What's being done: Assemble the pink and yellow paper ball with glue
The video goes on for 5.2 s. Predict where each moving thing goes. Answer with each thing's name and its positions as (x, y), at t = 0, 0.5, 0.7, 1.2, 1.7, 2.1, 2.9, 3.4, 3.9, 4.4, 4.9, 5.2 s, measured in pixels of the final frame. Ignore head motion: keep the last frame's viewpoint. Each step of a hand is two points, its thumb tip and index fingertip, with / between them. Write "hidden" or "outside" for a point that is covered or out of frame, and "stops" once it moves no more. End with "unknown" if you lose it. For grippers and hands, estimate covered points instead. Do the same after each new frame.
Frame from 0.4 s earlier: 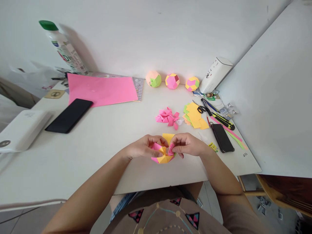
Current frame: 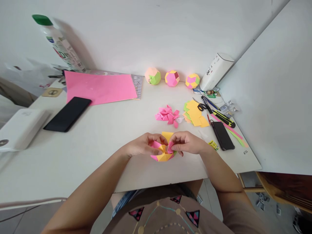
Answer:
right hand: (171, 148)/(170, 147) (171, 149)/(170, 148) (170, 149)/(170, 148) (170, 147)/(168, 145) (170, 147)/(170, 142) (170, 149)/(171, 143) (170, 146)/(170, 144) (171, 148)/(165, 141) (171, 150)/(169, 146) (169, 154)/(170, 144) stops

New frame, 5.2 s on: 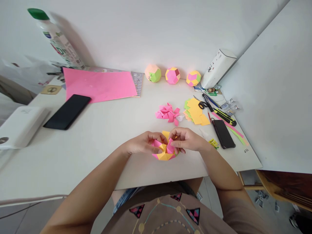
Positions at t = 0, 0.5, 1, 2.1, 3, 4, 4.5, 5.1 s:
right hand: (169, 144)/(170, 141) (170, 149)/(170, 141) (172, 151)/(171, 142) (171, 149)/(173, 147) (168, 150)/(169, 147) (169, 148)/(165, 143) stops

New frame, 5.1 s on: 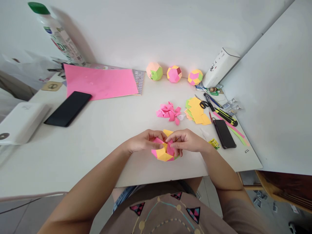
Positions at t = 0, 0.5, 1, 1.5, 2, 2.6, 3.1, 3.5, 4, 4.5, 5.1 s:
small yellow paper sheet: (168, 133) (168, 133) (168, 133) (168, 133) (167, 134) (168, 136) (166, 135) (166, 134) (166, 135) (165, 139) hidden
left hand: (164, 147)/(165, 146) (163, 147)/(165, 146) (163, 147)/(165, 146) (163, 147)/(164, 147) (163, 147)/(164, 147) (163, 147)/(165, 148) (164, 147)/(168, 146) (164, 146)/(165, 145) (165, 145)/(166, 145) (162, 149)/(166, 146) (162, 153)/(166, 150)

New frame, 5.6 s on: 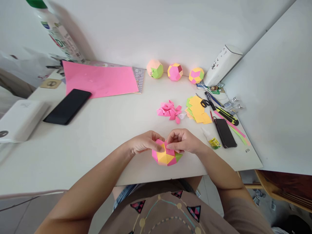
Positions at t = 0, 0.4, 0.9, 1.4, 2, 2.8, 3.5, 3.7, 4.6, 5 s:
pink, yellow and green unfinished paper ball: (166, 153) (166, 153) (166, 151) (164, 139) (162, 127) (166, 139) (165, 141) (164, 142) (162, 136) (161, 139)
folded pink paper unit: (169, 150) (170, 149) (170, 147) (164, 131) (159, 120) (163, 136) (161, 138) (161, 140) (161, 131) (165, 136)
small yellow paper sheet: hidden hidden hidden hidden hidden (169, 127) (169, 130) (169, 130) (162, 120) (162, 122)
left hand: (164, 152)/(168, 149) (165, 151)/(168, 148) (167, 146)/(169, 145) (162, 132)/(161, 132) (156, 121)/(154, 126) (163, 133)/(161, 133) (164, 141)/(160, 142) (163, 143)/(160, 144) (152, 116)/(152, 132) (158, 119)/(155, 133)
right hand: (167, 148)/(169, 144) (167, 147)/(169, 143) (167, 145)/(170, 141) (172, 139)/(172, 130) (169, 137)/(168, 126) (173, 148)/(164, 135) (171, 148)/(165, 140) (171, 148)/(164, 140) (170, 146)/(167, 136) (166, 145)/(165, 143)

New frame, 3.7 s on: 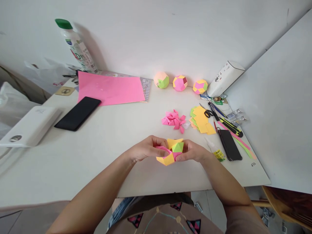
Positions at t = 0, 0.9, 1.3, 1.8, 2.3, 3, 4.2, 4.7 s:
pink, yellow and green unfinished paper ball: (170, 153) (168, 147) (166, 150) (166, 152) (167, 154) (168, 152) (176, 157) (176, 160)
folded pink paper unit: (166, 151) (167, 142) (170, 147) (169, 148) (171, 149) (171, 150) (171, 153) (170, 159)
small yellow paper sheet: (175, 142) (168, 130) (167, 132) (167, 134) (169, 136) (171, 136) (183, 126) (180, 128)
left hand: (169, 154)/(165, 155) (158, 126)/(157, 142) (164, 129)/(160, 143) (164, 131)/(161, 144) (166, 134)/(161, 147) (166, 134)/(161, 148) (167, 136)/(172, 143) (177, 157)/(173, 159)
right hand: (176, 160)/(169, 151) (176, 158)/(172, 147) (171, 156)/(170, 154) (168, 156)/(166, 155) (169, 155)/(172, 156) unknown

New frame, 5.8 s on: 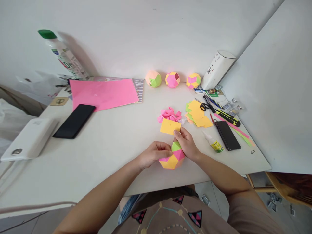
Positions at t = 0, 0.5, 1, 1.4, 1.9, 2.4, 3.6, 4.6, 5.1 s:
pink, yellow and green unfinished paper ball: (172, 157) (173, 154) (177, 142) (168, 142) (151, 129) (152, 130) (162, 136) (163, 137) (162, 139)
folded pink paper unit: (165, 157) (167, 152) (171, 136) (168, 137) (148, 121) (148, 121) (164, 129) (165, 131) (162, 132)
small yellow paper sheet: (171, 127) (174, 124) (193, 118) (180, 127) (179, 133) (171, 135) (167, 140) (167, 145) (180, 137)
left hand: (173, 154)/(167, 158) (169, 140)/(169, 149) (174, 141)/(184, 147) (164, 134)/(175, 134) (143, 121)/(158, 122) (142, 121)/(159, 122) (158, 128)/(167, 133) (160, 129)/(167, 132) (155, 128)/(170, 136)
right hand: (174, 130)/(175, 134) (178, 127)/(178, 133) (196, 124)/(194, 131) (182, 134)/(180, 136) (183, 138)/(182, 137) (171, 142)/(167, 133) (172, 144)/(168, 145) (172, 146)/(170, 149) (183, 140)/(180, 137)

